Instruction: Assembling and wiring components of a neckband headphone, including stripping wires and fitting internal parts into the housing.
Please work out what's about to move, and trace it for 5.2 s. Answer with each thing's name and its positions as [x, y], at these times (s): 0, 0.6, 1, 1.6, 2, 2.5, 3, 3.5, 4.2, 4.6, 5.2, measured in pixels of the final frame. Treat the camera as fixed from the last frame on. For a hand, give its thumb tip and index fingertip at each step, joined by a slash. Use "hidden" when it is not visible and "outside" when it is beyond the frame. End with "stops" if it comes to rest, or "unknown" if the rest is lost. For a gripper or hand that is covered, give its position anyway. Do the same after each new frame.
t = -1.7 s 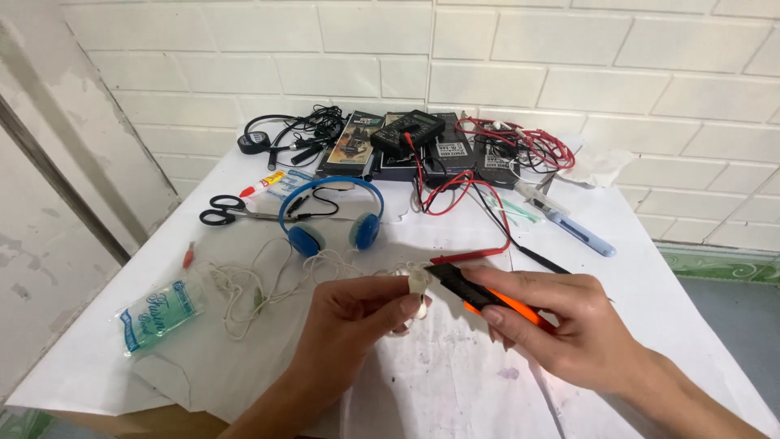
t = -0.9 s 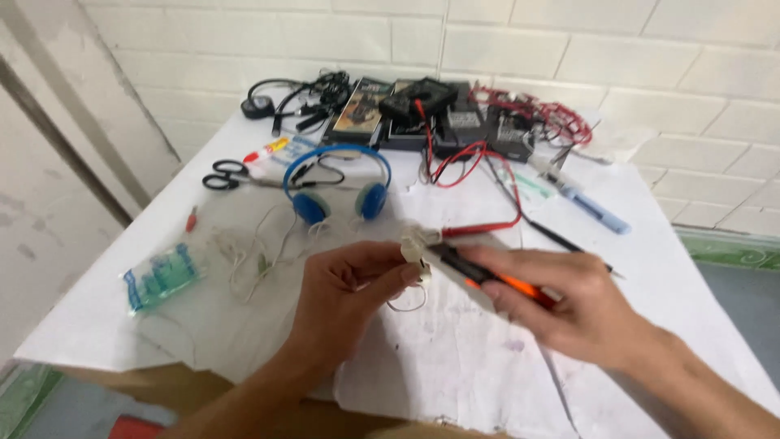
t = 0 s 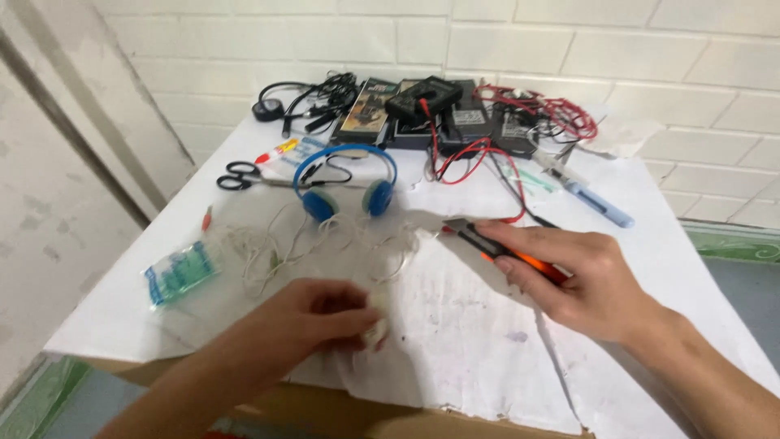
orange and black utility knife: [506, 254] [551, 237] [539, 247] [530, 249] stops
white earphone cable with inline control module: [377, 320] [489, 200] [469, 201] [465, 202] [463, 200] [462, 199] [463, 199] [456, 198] [461, 203] [458, 201] [454, 202]
left hand: [380, 319]/[378, 329] [486, 204]/[498, 196] [467, 208]/[474, 197] [461, 209]/[468, 195] [458, 207]/[458, 194] [457, 205]/[463, 188] [453, 195]/[479, 194] [450, 194]/[474, 180] [459, 204]/[465, 190] [457, 201]/[469, 183] [450, 193]/[470, 187]
right hand: [503, 266]/[482, 227] [541, 224]/[536, 174] [519, 235]/[510, 189] [511, 240]/[502, 195] [509, 242]/[498, 196] [513, 239]/[503, 195] [513, 238]/[503, 194] [510, 242]/[498, 196] [514, 238]/[499, 193] [513, 241]/[497, 197] [511, 244]/[498, 198]

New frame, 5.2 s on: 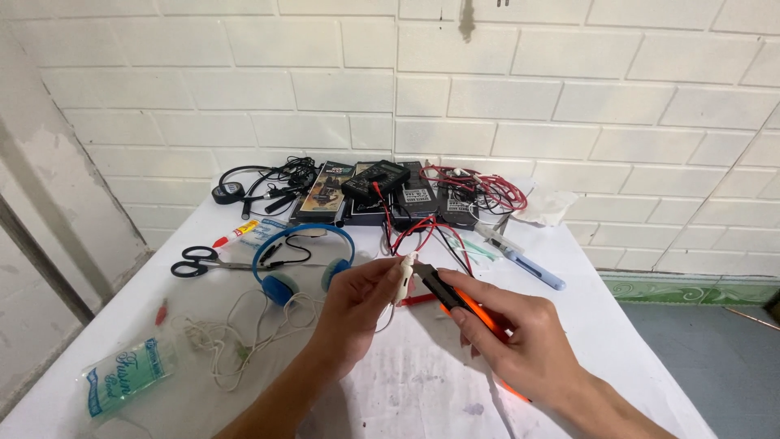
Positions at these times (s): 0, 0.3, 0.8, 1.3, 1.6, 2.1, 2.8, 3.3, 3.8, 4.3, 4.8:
orange and black utility knife: [470, 321] [470, 321] [471, 321] [473, 322] [470, 322] [469, 321] [473, 331] [481, 330] [479, 335] stops
white earphone cable with inline control module: [405, 278] [403, 277] [404, 277] [405, 277] [408, 277] [407, 275] [405, 280] [412, 266] stops
left hand: [400, 270]/[418, 263] [400, 271]/[416, 262] [400, 274]/[412, 259] [405, 276]/[412, 263] [402, 276]/[402, 255] [399, 274]/[401, 252] [401, 276]/[407, 257] [412, 287]/[418, 252] [403, 279]/[425, 262] [411, 282]/[413, 251] [399, 276]/[414, 263]

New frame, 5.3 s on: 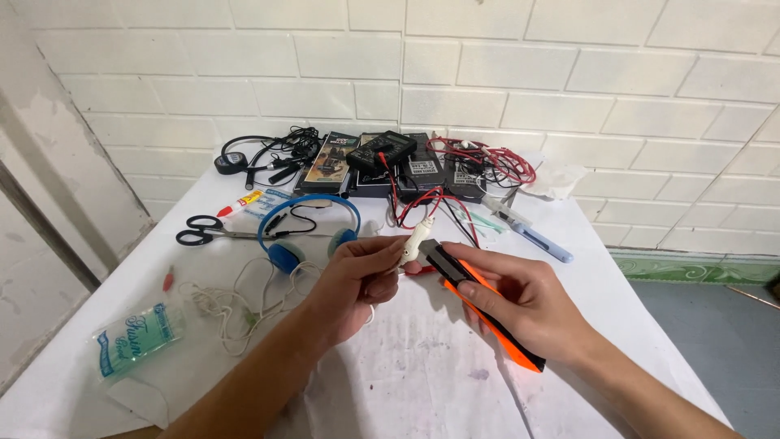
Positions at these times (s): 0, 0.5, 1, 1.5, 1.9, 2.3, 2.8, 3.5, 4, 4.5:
white earphone cable with inline control module: [416, 241] [420, 234] [420, 238] [422, 241] [423, 245] [418, 242] [421, 242] [422, 245] [414, 261] [426, 244]
left hand: [401, 248]/[421, 243] [404, 236]/[397, 274] [406, 238]/[379, 277] [407, 242]/[388, 280] [403, 244]/[387, 290] [415, 237]/[423, 262] [408, 233]/[423, 257] [417, 240]/[423, 274] [412, 252]/[403, 276] [422, 257]/[419, 238]
right hand: [463, 288]/[438, 248] [464, 278]/[446, 263] [466, 280]/[449, 269] [468, 280]/[449, 283] [473, 285]/[452, 295] [464, 285]/[448, 279] [462, 285]/[445, 283] [462, 279]/[446, 275] [458, 291]/[443, 280] [463, 276]/[450, 270]

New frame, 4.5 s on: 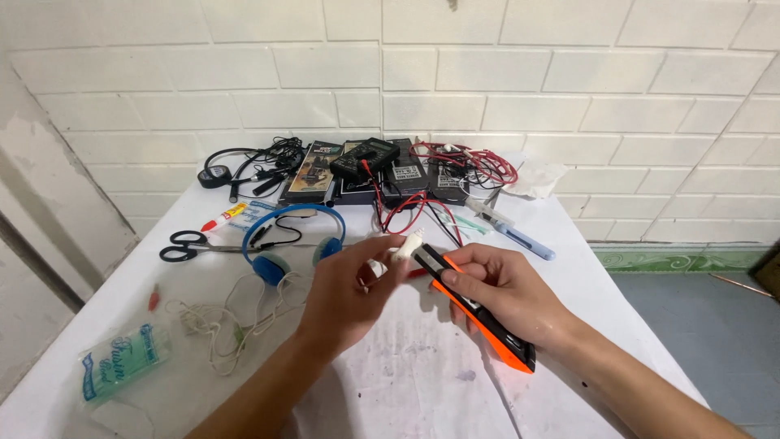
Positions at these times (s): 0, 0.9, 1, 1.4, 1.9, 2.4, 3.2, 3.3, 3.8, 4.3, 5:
orange and black utility knife: [474, 305] [476, 302] [477, 302] [479, 303] [482, 299] [495, 284] [494, 287] [493, 286] [493, 287] [484, 308] [465, 308]
white earphone cable with inline control module: [407, 249] [409, 238] [411, 237] [411, 238] [406, 247] [404, 254] [427, 267] [427, 266] [430, 274] [427, 327] [425, 316]
small white plastic housing cover: hidden [412, 235] [413, 235] [414, 235] [339, 399] stops
left hand: [404, 262]/[401, 243] [389, 260]/[394, 233] [396, 263]/[398, 236] [403, 263]/[404, 236] [399, 265]/[407, 239] [393, 251]/[393, 249] [405, 259]/[419, 261] [407, 259]/[420, 257] [416, 269]/[419, 273] [420, 320]/[412, 315] [421, 316]/[413, 305]
right hand: [444, 279]/[433, 273] [448, 267]/[434, 267] [448, 265]/[436, 267] [449, 264]/[436, 269] [452, 252]/[438, 265] [461, 251]/[457, 244] [448, 274]/[450, 270] [448, 276]/[448, 263] [446, 282]/[450, 268] [446, 325]/[447, 318] [439, 331]/[441, 307]

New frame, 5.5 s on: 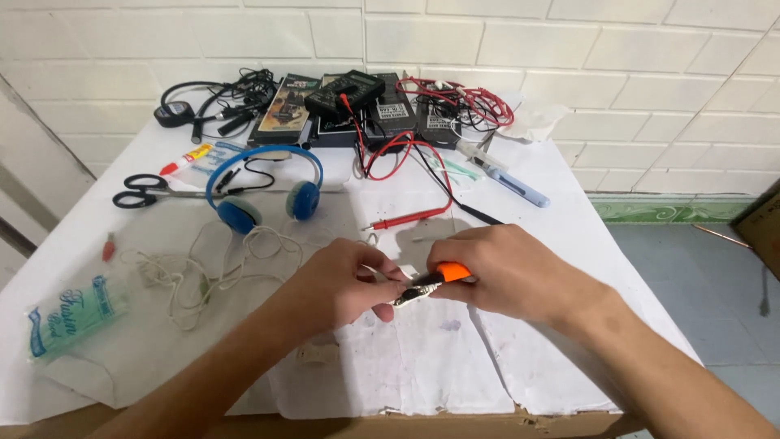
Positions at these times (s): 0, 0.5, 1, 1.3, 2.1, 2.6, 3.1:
orange and black utility knife: [451, 273] [454, 251] [424, 254] stops
left hand: [409, 287]/[400, 277] [395, 292]/[391, 294] [420, 311]/[410, 300] [420, 311]/[424, 301] [422, 312]/[423, 298] [424, 311]/[421, 303] [380, 310]/[392, 286]
right hand: [438, 294]/[440, 279] [447, 268]/[446, 243] [442, 303]/[441, 299] [447, 306]/[442, 301] [434, 318]/[431, 297] [433, 304]/[427, 296] [432, 319]/[416, 290]

